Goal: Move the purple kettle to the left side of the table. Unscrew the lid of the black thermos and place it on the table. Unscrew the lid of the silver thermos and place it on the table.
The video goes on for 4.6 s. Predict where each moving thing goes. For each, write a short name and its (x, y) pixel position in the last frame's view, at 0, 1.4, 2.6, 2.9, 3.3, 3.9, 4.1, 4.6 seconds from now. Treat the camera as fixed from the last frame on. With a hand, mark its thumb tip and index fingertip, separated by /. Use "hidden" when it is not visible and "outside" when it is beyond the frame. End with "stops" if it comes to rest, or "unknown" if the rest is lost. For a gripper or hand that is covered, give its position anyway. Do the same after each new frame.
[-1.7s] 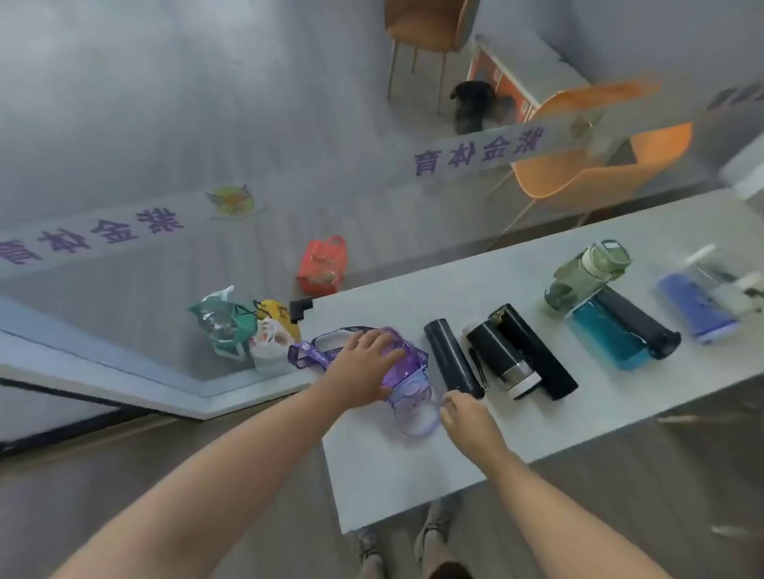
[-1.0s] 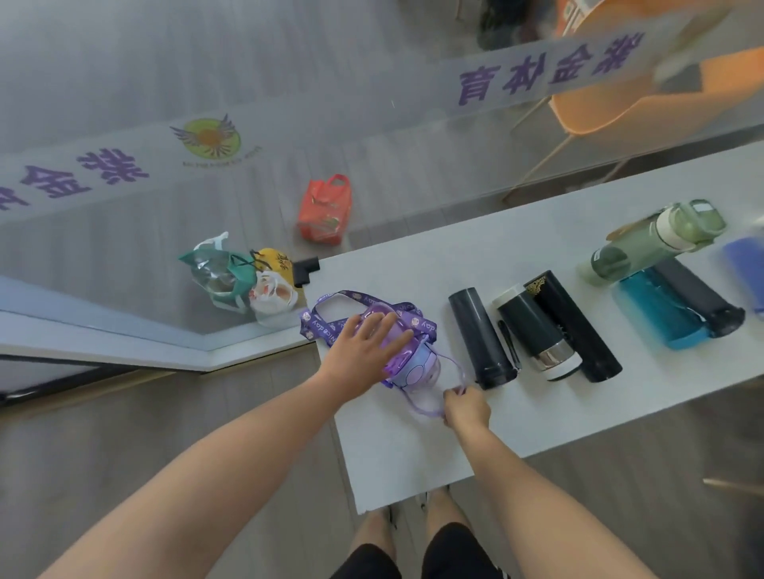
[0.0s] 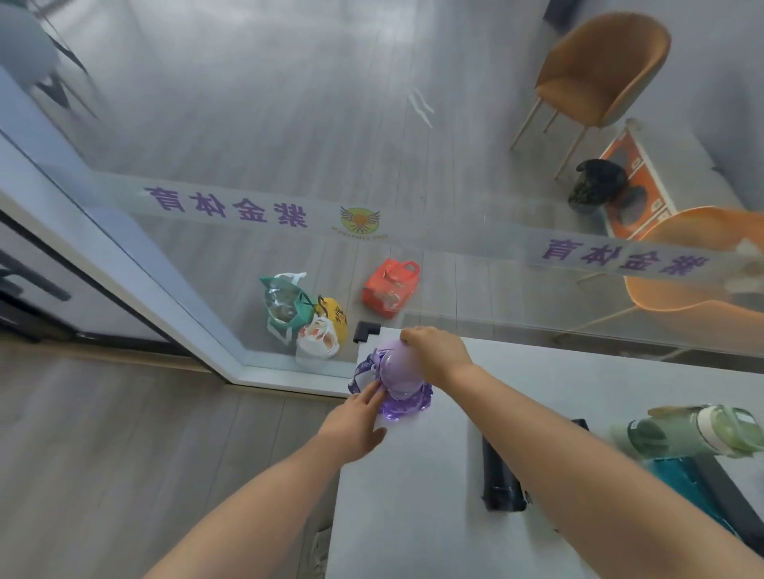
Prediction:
dark bottle with black lid and strap: (501, 475) (495, 454) (495, 396) stops
dark thermos with silver band: (555, 470) (555, 470) (555, 470) (555, 470) (554, 472) (557, 466) (562, 457) (559, 425)
left hand: (384, 428)/(387, 385) (496, 510)/(487, 484) (495, 438)/(499, 395) (526, 455)/(532, 420) (558, 538)/(548, 499) (573, 510)/(555, 482) (581, 487)/(571, 459) (576, 469)/(573, 434)
right hand: (426, 355)/(413, 343) (501, 510)/(505, 454) (536, 403)/(536, 390) (583, 454)/(578, 441) (592, 534)/(574, 481) (588, 505)/(574, 455) (593, 466)/(579, 438) (599, 432)/(591, 415)

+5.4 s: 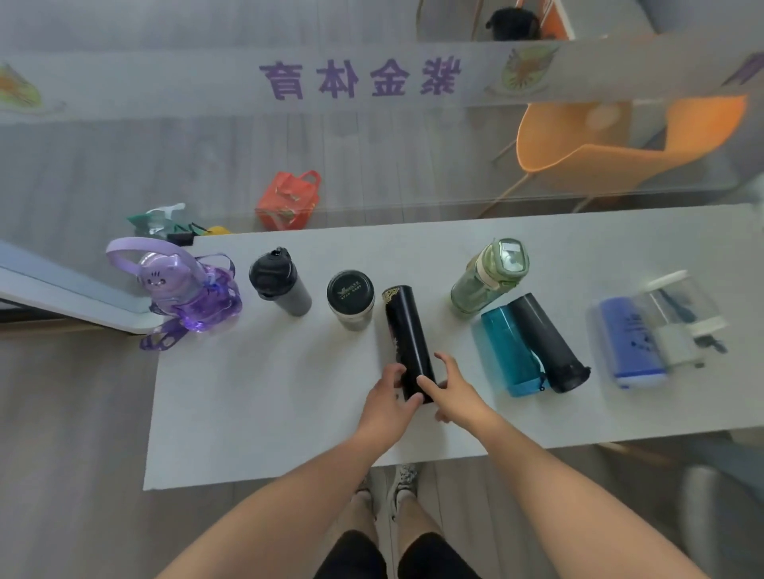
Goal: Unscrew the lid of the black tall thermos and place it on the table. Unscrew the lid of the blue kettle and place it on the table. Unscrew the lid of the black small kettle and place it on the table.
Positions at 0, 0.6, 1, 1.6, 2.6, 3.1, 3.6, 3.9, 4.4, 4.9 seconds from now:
tall black thermos: (409, 343) (419, 305) (419, 278) (414, 288) stops
teal blue bottle: (511, 351) (511, 351) (512, 352) (514, 353) (483, 367) (460, 336) (454, 340) stops
dark gray bottle with black lid: (548, 343) (548, 343) (548, 343) (548, 343) (548, 343) (548, 343) (548, 343) (544, 342) (566, 343) (542, 301)
left hand: (421, 394)/(405, 367) (417, 318)/(413, 288) (414, 307)/(416, 272) (489, 375)/(488, 356) (499, 378)/(480, 365) (472, 360)/(460, 340) (563, 391)/(551, 366) (569, 390)/(548, 370) (596, 368)/(564, 346) (561, 308)/(550, 289)
right hand: (419, 376)/(435, 352) (429, 311)/(426, 303) (458, 310)/(447, 319) (545, 370)/(533, 346) (507, 365)/(498, 343) (493, 337)/(484, 322) (599, 375)/(584, 343) (580, 384)/(565, 350) (606, 359)/(581, 341) (576, 305)/(562, 303)

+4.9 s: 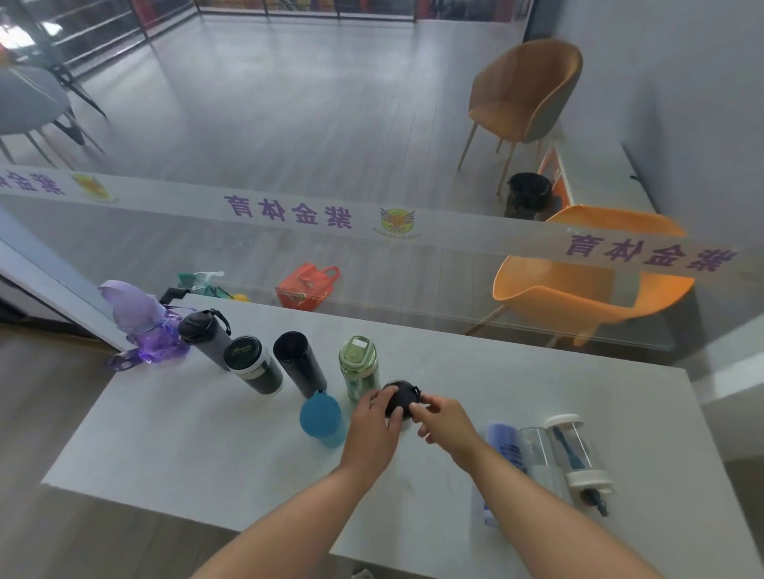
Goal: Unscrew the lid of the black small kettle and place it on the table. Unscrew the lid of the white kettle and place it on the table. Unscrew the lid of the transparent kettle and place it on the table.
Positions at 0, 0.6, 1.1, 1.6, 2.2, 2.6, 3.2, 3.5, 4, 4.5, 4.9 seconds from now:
pale blue and white bottle: (504, 451) (504, 451) (504, 474) (480, 455) (473, 416) stops
transparent bottle with gray lid: (543, 463) (543, 463) (543, 463) (543, 463) (543, 463) (536, 476) (524, 470) (528, 470) (534, 440) stops
left hand: (398, 407)/(396, 388) (419, 433)/(425, 420) (479, 510)/(485, 485) (484, 495)/(470, 465) (475, 448)/(472, 414) (496, 476)/(496, 466) (528, 515)/(517, 492) (530, 488)/(529, 461) (549, 499)/(556, 474) (601, 514)/(603, 477) (609, 509)/(611, 472)
right hand: (414, 408)/(408, 406) (456, 420)/(450, 432) (528, 522)/(523, 496) (495, 498)/(498, 455) (501, 429)/(499, 420) (558, 479)/(554, 468) (536, 517)/(546, 489) (551, 477)/(553, 462) (574, 462)/(569, 446) (625, 501)/(615, 483) (624, 491)/(613, 495)

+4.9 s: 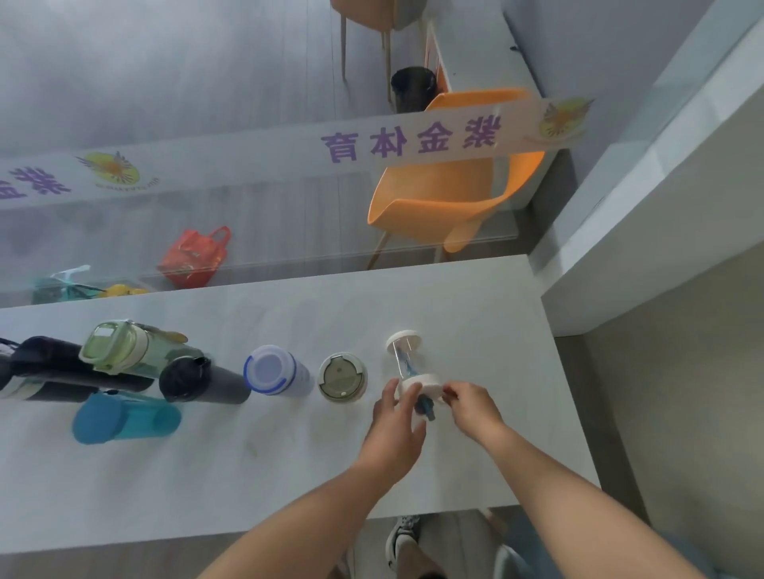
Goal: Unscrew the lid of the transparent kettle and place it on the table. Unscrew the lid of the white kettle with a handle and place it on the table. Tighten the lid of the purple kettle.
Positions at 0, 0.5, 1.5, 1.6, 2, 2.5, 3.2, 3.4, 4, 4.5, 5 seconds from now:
left hand: (421, 420)/(421, 385) (418, 392)/(414, 359) (217, 410)/(234, 386) (172, 424)/(190, 397) (24, 486)/(47, 454) outside outside outside outside outside outside
right hand: (448, 395)/(441, 401) (452, 369)/(452, 385) (297, 374)/(301, 364) (251, 389)/(257, 383) (82, 441)/(99, 435) outside outside outside outside outside outside

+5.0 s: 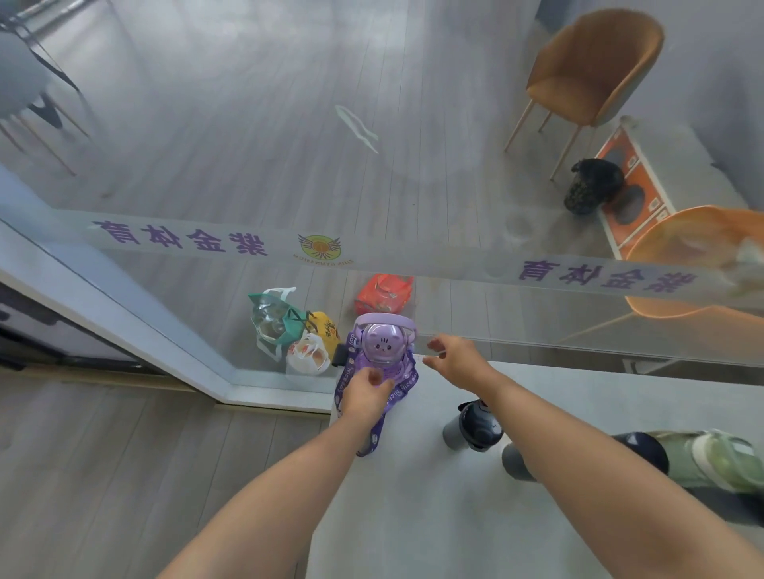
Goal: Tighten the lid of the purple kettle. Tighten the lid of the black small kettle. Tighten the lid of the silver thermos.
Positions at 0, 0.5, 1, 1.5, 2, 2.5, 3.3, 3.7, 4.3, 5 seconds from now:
dark bottle with black lid and strap: (473, 427) (475, 428) (475, 406) (469, 366) (467, 359) (467, 359) (467, 359) (472, 351) (468, 354) (461, 360)
dark thermos with silver band: (517, 462) (517, 462) (517, 462) (517, 462) (517, 462) (517, 462) (539, 410) (536, 380) (536, 372) (542, 369)
left hand: (392, 380)/(381, 375) (463, 440)/(459, 410) (480, 425)/(473, 393) (470, 381)/(467, 355) (467, 371)/(465, 342) (512, 426)/(521, 422) (523, 407)/(521, 398) (501, 379)/(494, 348) (489, 367)/(481, 340) (660, 476)/(660, 433)
right hand: (424, 359)/(430, 348) (504, 446)/(481, 402) (488, 426)/(480, 386) (480, 379)/(475, 343) (474, 370)/(474, 333) (545, 431)/(548, 398) (568, 421)/(545, 386) (554, 389)/(541, 353) (548, 382)/(537, 344) (675, 430)/(663, 389)

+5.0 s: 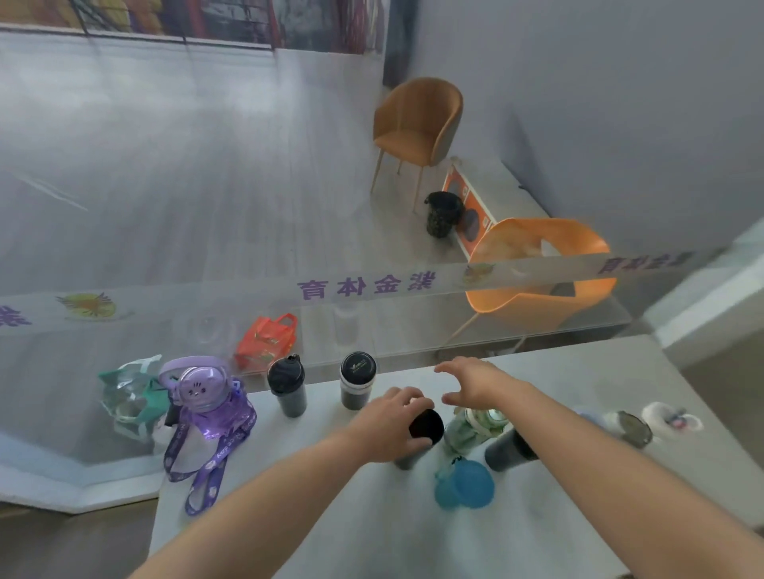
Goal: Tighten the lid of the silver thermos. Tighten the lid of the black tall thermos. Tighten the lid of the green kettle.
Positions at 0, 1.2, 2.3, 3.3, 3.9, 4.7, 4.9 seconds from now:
tall black thermos: (420, 436) (434, 361) (420, 363) (424, 363) (433, 361) stops
green bottle: (474, 429) (474, 429) (474, 429) (474, 429) (475, 414) (472, 362) (470, 363)
left hand: (427, 439)/(429, 404) (431, 377)/(426, 330) (374, 379)/(371, 352) (409, 380)/(408, 343) (434, 364)/(441, 340) (434, 363)/(430, 337) (432, 367)/(429, 339)
right hand: (441, 398)/(436, 367) (453, 367)/(438, 339) (424, 369)/(408, 340) (446, 387)/(439, 342) (489, 418)/(470, 381) (480, 364)/(461, 336) (476, 365)/(457, 334)

